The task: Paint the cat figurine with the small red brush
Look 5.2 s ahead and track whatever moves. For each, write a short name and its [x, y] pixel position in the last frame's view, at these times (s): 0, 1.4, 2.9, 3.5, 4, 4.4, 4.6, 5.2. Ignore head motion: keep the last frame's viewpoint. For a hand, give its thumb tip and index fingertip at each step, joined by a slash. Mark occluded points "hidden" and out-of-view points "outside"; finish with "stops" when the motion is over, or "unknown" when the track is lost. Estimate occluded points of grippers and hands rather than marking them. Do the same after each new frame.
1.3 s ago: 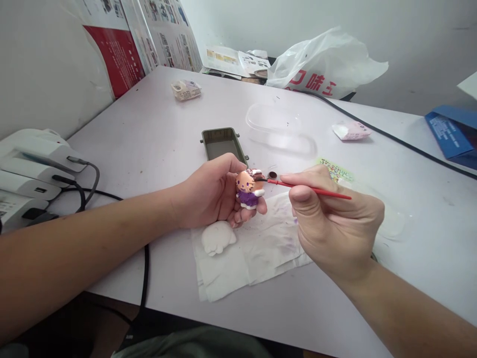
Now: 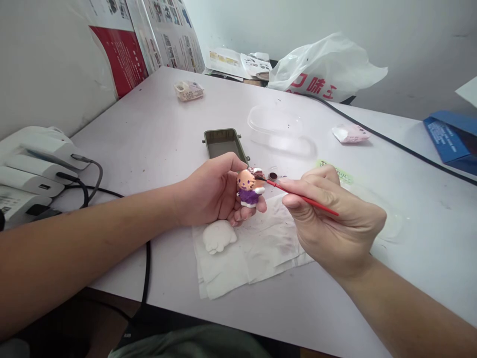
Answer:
small red paintbrush: [298, 196] [299, 194] [305, 195] [307, 198] [310, 198] [309, 195] [311, 195] [302, 187]
left hand: [251, 172]/[261, 195] [250, 172]/[259, 193] [252, 173]/[263, 197] [253, 172]/[268, 200] [253, 172]/[270, 202] [252, 172]/[267, 197] stops
right hand: [277, 199]/[280, 184] [280, 199]/[284, 183] [291, 200]/[284, 186] [290, 198]/[280, 188] [295, 198]/[283, 191] [294, 198]/[287, 186] [297, 197]/[289, 186] [294, 191]/[284, 182]

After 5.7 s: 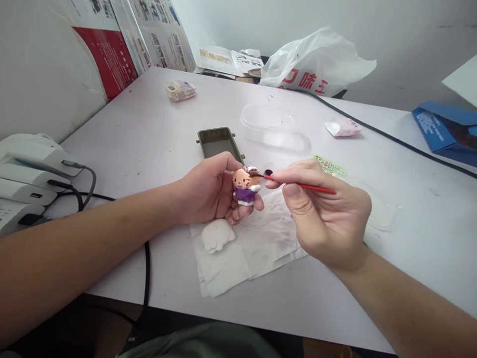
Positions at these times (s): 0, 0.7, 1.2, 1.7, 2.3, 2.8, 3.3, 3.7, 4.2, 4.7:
small red paintbrush: [294, 184] [292, 186] [299, 185] [295, 184] [297, 180] [295, 179] [297, 176] [293, 173] [293, 175] [298, 173]
right hand: [283, 189]/[274, 178] [282, 192]/[272, 185] [289, 191]/[278, 183] [286, 191]/[275, 184] [289, 185]/[279, 176] [288, 182]/[277, 175] [292, 176]/[283, 173] [288, 173]/[278, 170] [290, 172]/[282, 170] [296, 168]/[287, 169]

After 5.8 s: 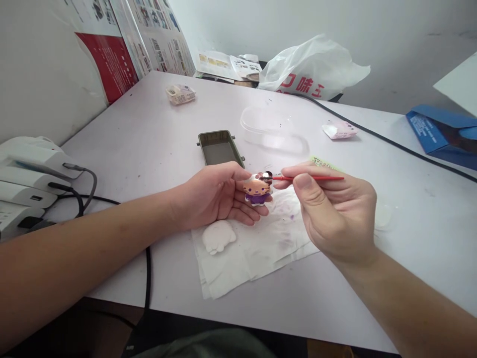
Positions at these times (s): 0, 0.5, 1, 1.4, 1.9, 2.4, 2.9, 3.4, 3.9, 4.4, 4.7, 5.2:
painted cat figurine: [256, 189] [258, 189] [259, 188] [258, 188] [258, 188] [259, 187] [257, 188] [259, 190] [259, 190] [259, 191] [263, 194] [266, 208]
small red paintbrush: [302, 178] [308, 176] [303, 181] [303, 183] [303, 184] [308, 184] [309, 184] [309, 179] [314, 180] [315, 180] [324, 174] [315, 182]
left hand: [254, 174]/[270, 198] [258, 181]/[271, 194] [257, 178]/[272, 192] [256, 176]/[270, 193] [255, 175]/[271, 193] [254, 175]/[271, 191] [255, 178]/[271, 193] [257, 182]/[273, 195] [257, 181]/[271, 194] [258, 185]/[271, 196] [265, 196]/[275, 198] [272, 231]/[276, 198]
right hand: [293, 178]/[287, 174] [298, 176]/[292, 171] [290, 183]/[285, 177] [291, 183]/[285, 177] [290, 185]/[284, 177] [293, 186]/[285, 178] [294, 186]/[287, 179] [297, 180]/[290, 178] [302, 180]/[293, 180] [307, 174]/[300, 175] [318, 170]/[306, 174] [311, 178]/[298, 187]

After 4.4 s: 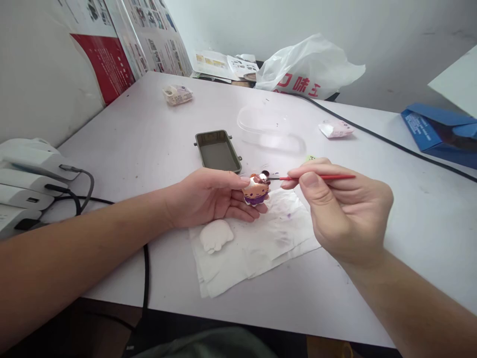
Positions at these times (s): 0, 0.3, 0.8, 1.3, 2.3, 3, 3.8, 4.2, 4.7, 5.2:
painted cat figurine: [256, 190] [260, 192] [264, 206] [263, 207] [258, 193] [253, 186] [253, 189] stops
small red paintbrush: [311, 178] [320, 172] [311, 179] [302, 189] [322, 174] [319, 178] [309, 167] [305, 172] [306, 175] [307, 176]
left hand: [255, 184]/[268, 195] [261, 194]/[272, 196] [269, 229]/[273, 196] [268, 229]/[279, 201] [256, 187]/[273, 202] [247, 170]/[268, 201] [247, 172]/[267, 202] [247, 170]/[266, 201] [246, 169]/[265, 198] [248, 176]/[265, 200]
right hand: [302, 172]/[295, 173] [313, 168]/[301, 172] [307, 176]/[294, 185] [295, 187]/[286, 202] [319, 170]/[302, 182] [308, 175]/[298, 184] [293, 164]/[293, 175] [287, 171]/[293, 183] [289, 173]/[296, 185] [293, 173]/[298, 185]

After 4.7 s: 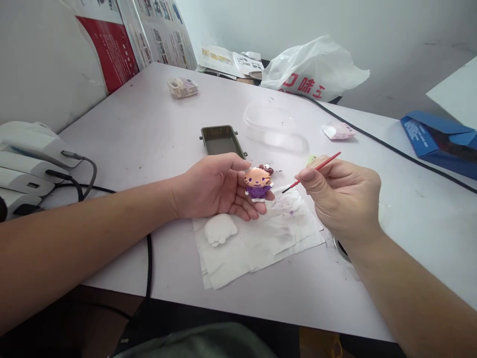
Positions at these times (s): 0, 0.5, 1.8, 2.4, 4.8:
painted cat figurine: [259, 183] [260, 185] [264, 191] [274, 207] [263, 229]
small red paintbrush: [312, 172] [313, 173] [334, 171] [329, 160] [222, 140]
left hand: [254, 164]/[271, 193] [256, 170]/[270, 195] [263, 184]/[276, 199] [279, 211]/[280, 217] [278, 252]/[267, 247]
right hand: [295, 170]/[300, 182] [300, 169]/[303, 182] [334, 158]/[316, 176] [323, 150]/[309, 164] [213, 147]/[230, 163]

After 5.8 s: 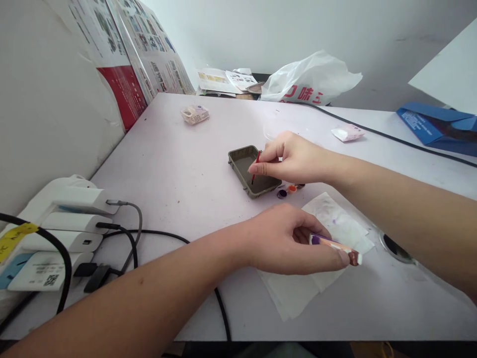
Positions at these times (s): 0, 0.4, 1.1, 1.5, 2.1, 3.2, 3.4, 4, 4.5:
painted cat figurine: [336, 249] [337, 249] [336, 248] [338, 253] [336, 253] [340, 242] [340, 240] [344, 252] [333, 231]
small red paintbrush: [256, 167] [262, 162] [272, 155] [358, 149] [357, 213] [380, 221] [384, 222] [377, 182] [314, 173]
left hand: [372, 276]/[340, 266] [370, 273]/[342, 264] [369, 277]/[347, 268] [376, 275]/[348, 270] [356, 265]/[341, 254] [365, 247]/[347, 246] [362, 243]/[348, 245] [367, 261]/[347, 259] [336, 231]/[345, 241]

